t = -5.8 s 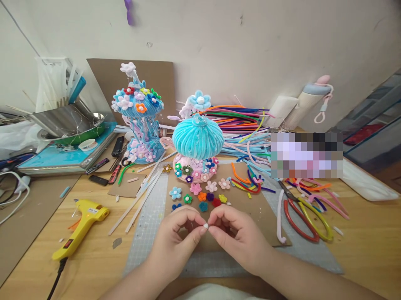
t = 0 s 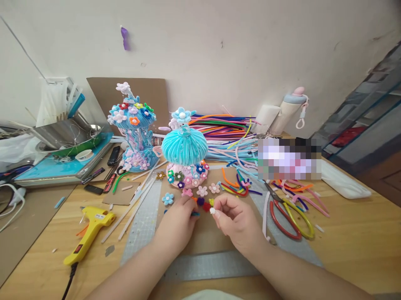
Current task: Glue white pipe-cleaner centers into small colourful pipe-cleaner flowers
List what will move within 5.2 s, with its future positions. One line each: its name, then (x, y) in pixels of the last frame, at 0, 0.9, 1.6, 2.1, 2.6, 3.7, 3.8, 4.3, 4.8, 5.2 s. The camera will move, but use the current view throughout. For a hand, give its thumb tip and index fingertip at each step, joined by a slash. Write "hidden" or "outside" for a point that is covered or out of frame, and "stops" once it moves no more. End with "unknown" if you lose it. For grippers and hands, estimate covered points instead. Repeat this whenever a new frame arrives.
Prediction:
small white pipe-cleaner ball: (212, 211) (209, 214) (206, 215) (205, 216) (202, 213) (203, 216) (202, 216) (202, 216) hidden hidden
left hand: (196, 216)/(200, 215) (208, 221)/(206, 214) (208, 220)/(205, 212) (206, 221)/(204, 210) (203, 216)/(203, 207) (206, 215)/(204, 217) (204, 212)/(204, 214) (208, 217)/(205, 217) (207, 217)/(203, 220) (207, 218)/(201, 223)
right hand: (211, 214)/(215, 213) (211, 215)/(212, 219) (211, 218)/(209, 225) (211, 217)/(210, 227) (211, 211)/(211, 217) (207, 214)/(207, 225) (207, 213)/(208, 225) (206, 215)/(206, 226) stops

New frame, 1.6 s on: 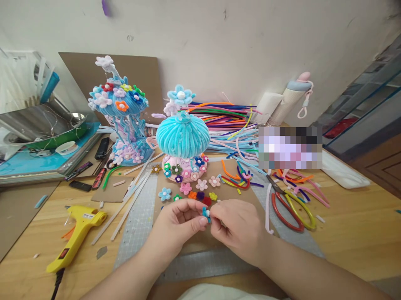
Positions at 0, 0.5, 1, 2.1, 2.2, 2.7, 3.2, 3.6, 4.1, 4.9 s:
teal pipe-cleaner flower: (206, 213) (205, 213) (204, 211) (203, 214) (203, 214) (201, 212) (201, 213) (200, 215) (200, 221) (201, 224)
left hand: (213, 219)/(207, 209) (210, 220)/(206, 207) (207, 215)/(206, 204) (209, 213)/(206, 214) (207, 210)/(206, 212) (212, 216)/(208, 215) (210, 216)/(205, 219) (210, 217)/(203, 221) (209, 222)/(196, 224) (205, 225)/(196, 229)
right hand: (214, 215)/(213, 223) (214, 215)/(213, 225) (215, 209)/(215, 214) (209, 211)/(210, 223) (209, 211)/(210, 223) (208, 212)/(209, 224) (208, 213)/(210, 225) (207, 214)/(209, 227) (208, 205)/(205, 213) (207, 209)/(205, 223)

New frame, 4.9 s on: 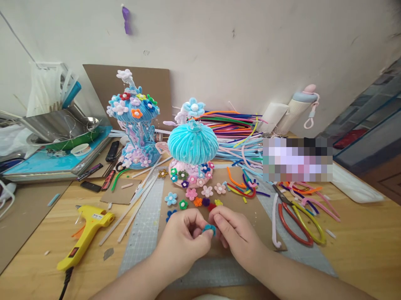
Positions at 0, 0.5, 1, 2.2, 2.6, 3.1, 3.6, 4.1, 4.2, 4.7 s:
small white pipe-cleaner ball: hidden hidden hidden (210, 216) (211, 218) (212, 220) (210, 216) (207, 217) (208, 217) (207, 225)
teal pipe-cleaner flower: (209, 229) (209, 228) (208, 223) (211, 213) (211, 215) (212, 217) (209, 214) (207, 215) (208, 215) (206, 223)
left hand: (212, 231)/(204, 235) (211, 230)/(203, 234) (212, 225)/(202, 229) (213, 215)/(204, 221) (216, 219)/(206, 225) (215, 220)/(206, 227) (213, 216)/(206, 221) (212, 217)/(206, 219) (211, 217)/(207, 218) (206, 226)/(210, 232)
right hand: (214, 215)/(212, 230) (214, 215)/(210, 230) (213, 218)/(211, 233) (211, 216)/(210, 224) (213, 220)/(213, 227) (214, 221)/(214, 228) (212, 215)/(213, 227) (213, 216)/(214, 227) (213, 216)/(214, 228) (212, 227)/(215, 234)

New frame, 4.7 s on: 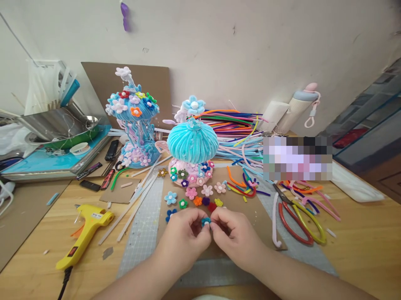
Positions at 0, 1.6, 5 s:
small white pipe-cleaner ball: (207, 224) hidden (191, 216)
teal pipe-cleaner flower: (206, 223) (193, 215) (191, 216)
left hand: (206, 225)/(209, 231) (195, 216)/(195, 219) (174, 261)/(177, 269)
right hand: (212, 226)/(215, 233) (225, 193)/(224, 202) (303, 165)/(294, 161)

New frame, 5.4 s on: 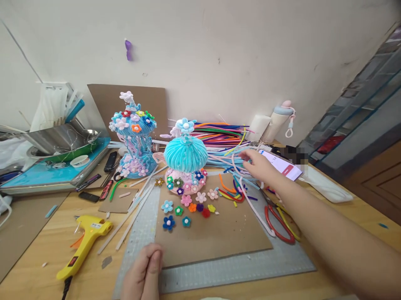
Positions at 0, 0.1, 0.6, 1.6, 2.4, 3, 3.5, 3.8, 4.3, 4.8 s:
long white pipe cleaner: hidden hidden hidden (243, 240) (253, 262) (255, 261) (257, 262) (252, 265) (238, 247) (240, 247)
left hand: (162, 253)/(163, 248) (162, 251)/(156, 238) (159, 246)/(153, 233) (177, 269)/(165, 234) (200, 268)/(198, 278) (204, 267)/(203, 272) (205, 263)/(205, 269) (210, 272)/(206, 277) (206, 257)/(211, 271) (211, 262)/(205, 261)
right hand: (246, 162)/(239, 156) (239, 157)/(231, 151) (212, 149)/(213, 145) (239, 244)/(235, 249) (223, 271)/(222, 278) (222, 267)/(220, 274) (222, 266)/(218, 272) (222, 262)/(215, 267) (213, 248)/(210, 256) (216, 248)/(206, 251)

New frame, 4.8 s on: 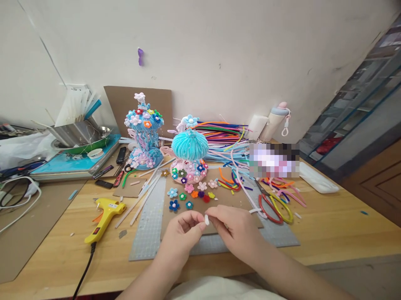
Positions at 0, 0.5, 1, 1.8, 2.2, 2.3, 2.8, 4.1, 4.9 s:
long white pipe cleaner: (233, 216) (255, 220) (246, 227) (243, 224) (217, 227) (215, 227) (243, 232) (241, 299) (273, 249)
left hand: (210, 224)/(205, 226) (210, 231)/(208, 230) (202, 218)/(204, 222) (204, 225)/(207, 230) (207, 229)/(212, 234) (208, 230)/(210, 235) (214, 233)/(208, 236) (224, 249)/(222, 262) (221, 224)/(217, 232)
right hand: (214, 218)/(206, 221) (218, 216)/(212, 219) (217, 236)/(212, 240) (218, 223)/(212, 230) (218, 225)/(214, 231) (215, 222)/(212, 227) (218, 241)/(218, 255) (234, 249)/(229, 266) (221, 225)/(221, 234)

